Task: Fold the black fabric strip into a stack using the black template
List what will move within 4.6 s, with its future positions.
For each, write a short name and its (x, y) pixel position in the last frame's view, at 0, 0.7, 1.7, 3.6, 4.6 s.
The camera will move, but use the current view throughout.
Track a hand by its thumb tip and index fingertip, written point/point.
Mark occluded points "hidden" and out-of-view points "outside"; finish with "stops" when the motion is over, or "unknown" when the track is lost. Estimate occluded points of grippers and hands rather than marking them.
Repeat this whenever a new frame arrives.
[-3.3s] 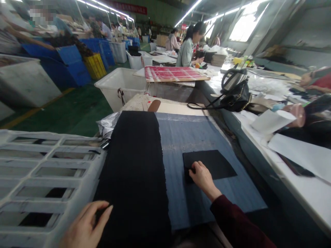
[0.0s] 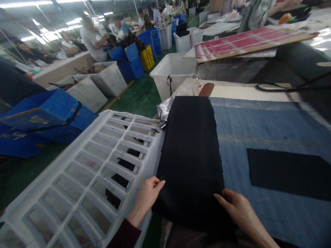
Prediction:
black fabric piece: (189, 205) (193, 204) (186, 205) (202, 186) hidden
left hand: (164, 180)/(161, 187) (166, 181)/(161, 188) (163, 180)/(160, 187) (217, 178)/(218, 173) (288, 182)/(284, 179)
right hand: (216, 194)/(226, 205) (218, 194)/(224, 203) (214, 193)/(221, 204) (278, 170)/(273, 171) unknown

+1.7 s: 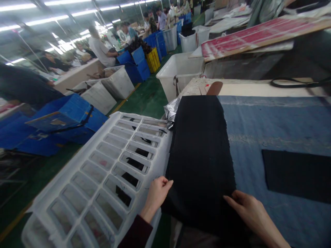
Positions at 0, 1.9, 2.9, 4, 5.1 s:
black fabric piece: (197, 205) (212, 187) hidden hidden hidden
black fabric piece: (299, 176) (322, 180) hidden (204, 216) (199, 209)
left hand: (171, 180)/(169, 186) (229, 179)/(229, 174) (311, 187)/(306, 183) unknown
right hand: (225, 196)/(233, 207) (299, 173)/(292, 174) unknown

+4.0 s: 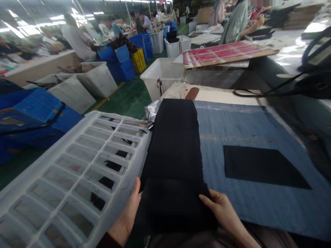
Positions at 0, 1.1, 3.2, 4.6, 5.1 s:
black fabric piece: (173, 205) (169, 199) (177, 171) hidden hidden
black fabric piece: (261, 166) (261, 166) (261, 164) (189, 194) (177, 191)
right hand: (199, 196)/(196, 198) (195, 188)/(200, 196) (244, 159)/(242, 160) (214, 187)/(213, 172) unknown

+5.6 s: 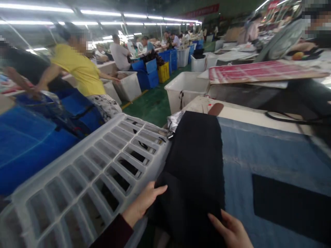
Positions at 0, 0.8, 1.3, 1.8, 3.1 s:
black fabric piece: (186, 210) (191, 186) (191, 183) (192, 183) (193, 192)
black fabric piece: (292, 205) (292, 205) (292, 205) (292, 205) (310, 212)
left hand: (169, 187)/(172, 185) (179, 159)/(174, 162) (177, 158)/(172, 160) (176, 157)/(173, 158) (186, 178)/(188, 177)
right hand: (210, 216)/(205, 218) (213, 182)/(214, 190) (214, 183)/(219, 193) (215, 185)/(218, 193) (265, 196)/(271, 201)

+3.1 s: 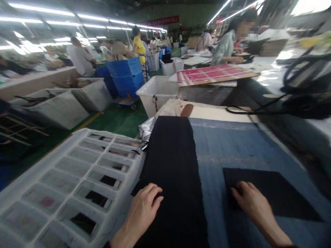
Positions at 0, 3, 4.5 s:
black fabric piece: (266, 193) (173, 227) (164, 198)
right hand: (234, 189)/(239, 193) (204, 218)/(195, 212) (190, 190)/(195, 202)

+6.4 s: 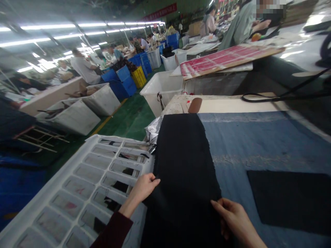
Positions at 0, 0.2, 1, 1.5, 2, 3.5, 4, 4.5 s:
black fabric piece: (181, 208) (181, 209) (181, 208) (183, 220) (183, 220) (183, 220) hidden hidden
black fabric piece: (292, 200) (292, 200) (292, 200) (292, 200) (321, 209) hidden outside outside
left hand: (159, 179)/(154, 185) (159, 179)/(154, 186) (162, 182)/(169, 179) (183, 199)/(189, 194) (202, 196)/(206, 194) (299, 220)/(295, 215) unknown
right hand: (208, 199)/(216, 212) (209, 198)/(216, 208) (212, 201)/(216, 208) (230, 200)/(233, 206) (277, 197)/(272, 199) unknown

